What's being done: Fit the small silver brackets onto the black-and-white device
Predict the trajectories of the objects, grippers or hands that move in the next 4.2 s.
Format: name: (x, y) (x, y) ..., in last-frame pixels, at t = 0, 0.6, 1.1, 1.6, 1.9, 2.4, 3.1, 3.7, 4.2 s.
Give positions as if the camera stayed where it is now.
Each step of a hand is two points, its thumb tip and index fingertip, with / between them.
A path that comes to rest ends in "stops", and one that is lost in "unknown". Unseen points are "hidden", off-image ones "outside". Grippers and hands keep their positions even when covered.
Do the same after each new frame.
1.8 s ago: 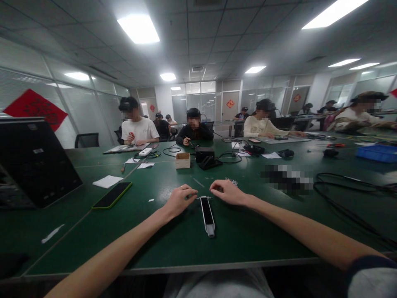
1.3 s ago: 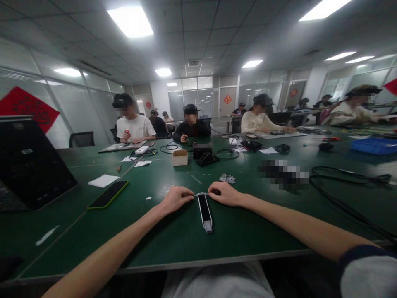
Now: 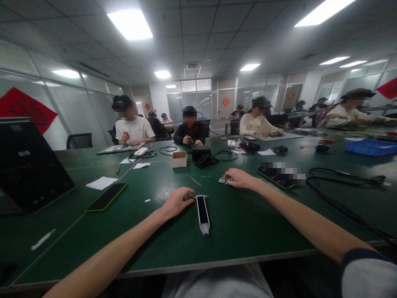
right hand: (227, 181)/(226, 180) (225, 181)/(227, 181) (231, 182)/(229, 181) (223, 178)/(222, 179) (224, 173)/(221, 173) (226, 177)/(225, 177) (227, 176)/(226, 176) (223, 177)/(222, 177) (224, 178)/(221, 177)

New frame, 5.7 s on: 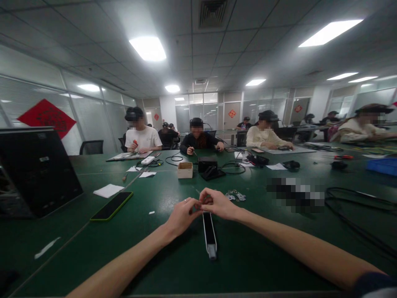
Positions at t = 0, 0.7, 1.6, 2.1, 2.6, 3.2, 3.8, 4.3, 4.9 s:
small silver bracket: (201, 204) (214, 210) (212, 210) (211, 210) hidden hidden hidden hidden hidden
small silver bracket: hidden hidden hidden hidden hidden (239, 192) (222, 197) (213, 211) (214, 212)
right hand: (200, 208)/(201, 202) (216, 212)/(215, 212) (214, 212)/(213, 213) (214, 213)/(214, 213) (229, 187)/(228, 187) (240, 193)/(242, 192) (224, 198)/(223, 198) (217, 214)/(214, 211) (215, 215)/(214, 212)

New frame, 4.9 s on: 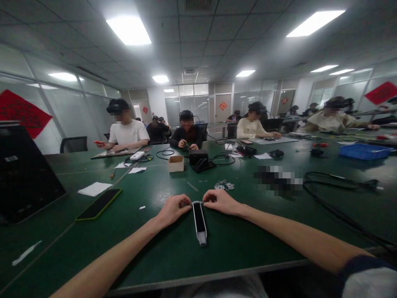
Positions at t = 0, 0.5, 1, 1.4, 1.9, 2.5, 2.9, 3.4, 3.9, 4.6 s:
left hand: (191, 207)/(192, 205) (191, 207)/(192, 205) (191, 207)/(192, 206) (190, 207)/(191, 205) (191, 206)/(191, 205) (191, 204)/(191, 205) (191, 204)/(192, 205) (191, 205)/(191, 205) (190, 207)/(191, 205) (185, 205)/(182, 206)
right hand: (204, 205)/(203, 203) (202, 206)/(201, 203) (202, 205)/(201, 204) (202, 206)/(201, 203) (202, 206)/(201, 203) (227, 179)/(222, 179) (226, 181)/(224, 181) (224, 182)/(226, 180) (216, 183)/(217, 183) (205, 205)/(203, 202)

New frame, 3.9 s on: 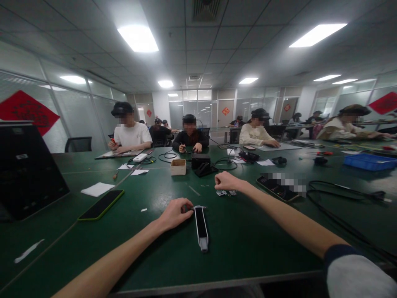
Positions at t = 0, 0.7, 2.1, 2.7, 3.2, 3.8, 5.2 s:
left hand: (192, 211)/(193, 209) (187, 209)/(185, 210) (191, 209)/(188, 213) (190, 210)/(188, 214) (190, 211)/(188, 213) (189, 204)/(187, 207) (191, 209)/(190, 211)
right hand: (218, 188)/(219, 188) (207, 210)/(206, 206) (226, 181)/(225, 182) (230, 186)/(228, 185) (228, 190)/(232, 189) (213, 201)/(212, 199) (205, 210)/(205, 208)

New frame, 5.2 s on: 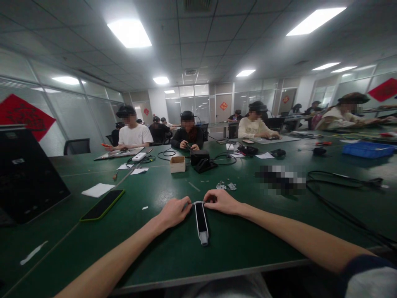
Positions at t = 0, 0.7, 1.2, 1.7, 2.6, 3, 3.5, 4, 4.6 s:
flat silver bracket: hidden hidden (231, 182) (244, 186) stops
right hand: (204, 205)/(205, 203) (222, 182)/(221, 181) (230, 178)/(228, 178) (237, 182)/(237, 182) (209, 200)/(208, 201) (209, 204)/(208, 204) (206, 204)/(205, 202) (223, 185)/(222, 184) (232, 189)/(231, 189)

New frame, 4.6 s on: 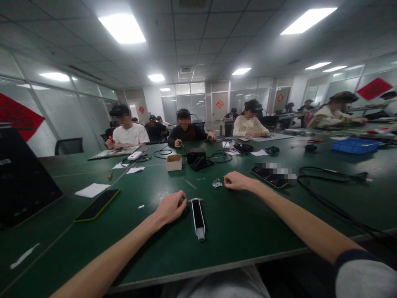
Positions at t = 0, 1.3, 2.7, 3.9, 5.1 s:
right hand: (227, 186)/(227, 186) (224, 174)/(224, 175) (205, 198)/(204, 199) (203, 201)/(202, 201) (217, 180)/(217, 176)

